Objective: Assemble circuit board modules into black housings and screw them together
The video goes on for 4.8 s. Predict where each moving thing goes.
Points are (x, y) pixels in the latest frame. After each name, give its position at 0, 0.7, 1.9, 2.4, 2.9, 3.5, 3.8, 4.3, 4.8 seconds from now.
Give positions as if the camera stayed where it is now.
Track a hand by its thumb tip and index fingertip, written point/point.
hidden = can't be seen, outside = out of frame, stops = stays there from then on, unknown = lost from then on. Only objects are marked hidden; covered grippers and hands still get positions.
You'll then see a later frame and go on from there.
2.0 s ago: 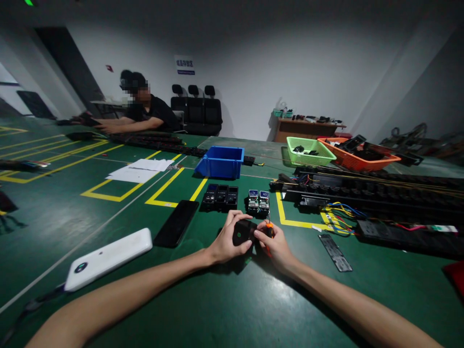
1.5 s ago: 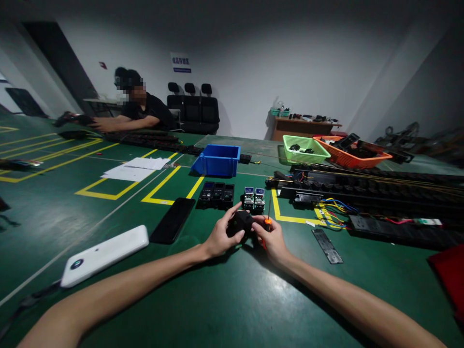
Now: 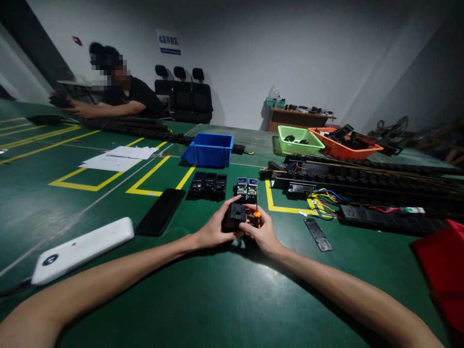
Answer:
black rectangular housing: (234, 217) (234, 215) (240, 203) (235, 199) (224, 209) stops
left hand: (244, 233)/(241, 196) (243, 230)/(241, 198) (236, 215)/(228, 193) (228, 202)/(227, 194) (225, 195)/(227, 190) (234, 208)/(224, 189) stops
right hand: (239, 224)/(244, 207) (239, 222)/(245, 207) (253, 204)/(255, 211) (246, 208)/(248, 218) (260, 216)/(255, 210) (264, 214)/(260, 212) (262, 215)/(259, 215) (267, 212)/(270, 217) (266, 213)/(268, 213)

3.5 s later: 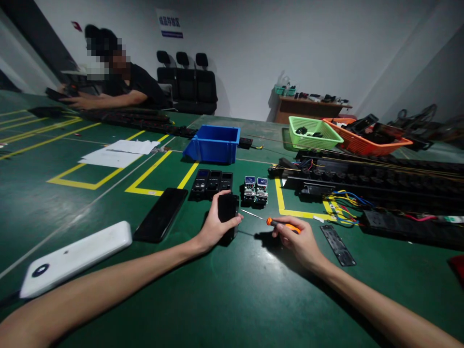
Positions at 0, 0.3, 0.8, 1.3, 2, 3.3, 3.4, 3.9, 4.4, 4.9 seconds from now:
right hand: (277, 225)/(272, 221) (276, 226)/(271, 225) (281, 223)/(284, 228) (279, 223)/(281, 222) (283, 222)/(281, 217) (286, 219)/(282, 214) (285, 219)/(279, 219) (280, 227)/(281, 226) (282, 226)/(279, 220) (280, 227)/(281, 222)

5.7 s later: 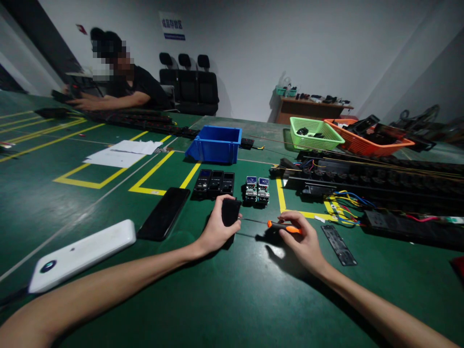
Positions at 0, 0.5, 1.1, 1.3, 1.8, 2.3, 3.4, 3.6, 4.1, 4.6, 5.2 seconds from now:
black rectangular housing: (231, 215) (231, 215) (231, 214) (230, 214) (231, 215) (235, 222) (246, 229) (247, 228) (244, 231) (244, 234) (244, 236)
orange and black screwdriver: (274, 225) (274, 225) (275, 225) (275, 225) (274, 221) (267, 229) (265, 232) stops
left hand: (241, 221)/(234, 201) (244, 222)/(235, 201) (241, 220)/(235, 199) (241, 219)/(234, 197) (242, 219)/(232, 196) (246, 230)/(241, 205) (248, 254)/(252, 210) (246, 244)/(251, 213) (245, 250)/(248, 220) (248, 250)/(249, 223) (248, 253)/(249, 223)
right hand: (281, 230)/(282, 222) (281, 232)/(288, 233) (281, 231)/(287, 230) (281, 231)/(288, 229) (278, 226)/(282, 225) (272, 234)/(270, 230) (260, 237)/(254, 212) (258, 240)/(254, 214) (253, 247)/(251, 218) (250, 249)/(250, 221) (251, 250)/(251, 222)

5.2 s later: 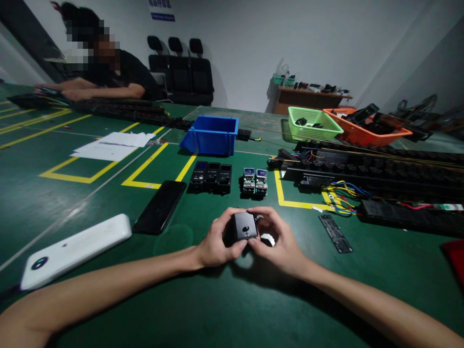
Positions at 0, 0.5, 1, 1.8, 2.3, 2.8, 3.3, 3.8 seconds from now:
black rectangular housing: (242, 227) (242, 228) (243, 228) (242, 230) (244, 222) (249, 218) (246, 219) (244, 218)
left hand: (246, 244)/(247, 215) (246, 243)/(247, 215) (246, 243)/(247, 215) (245, 246)/(249, 217) (248, 241)/(247, 209) (254, 236)/(252, 204) (252, 235)/(252, 204) (253, 234)/(250, 199)
right hand: (249, 241)/(249, 213) (249, 241)/(249, 214) (249, 242)/(249, 216) (249, 246)/(249, 218) (252, 236)/(250, 210) (254, 230)/(255, 201) (253, 230)/(253, 202) (256, 222)/(253, 199)

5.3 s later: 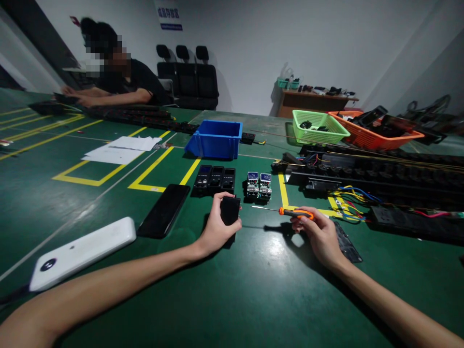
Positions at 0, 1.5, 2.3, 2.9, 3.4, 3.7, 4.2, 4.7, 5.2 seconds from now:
orange and black screwdriver: (286, 212) (277, 218) stops
right hand: (300, 218)/(297, 211) (292, 222)/(288, 214) (293, 223)/(287, 217) (293, 221)/(287, 220) (298, 218)/(286, 210) (299, 220)/(291, 214) (298, 219)/(284, 220) (297, 224)/(291, 216) (296, 222)/(291, 217)

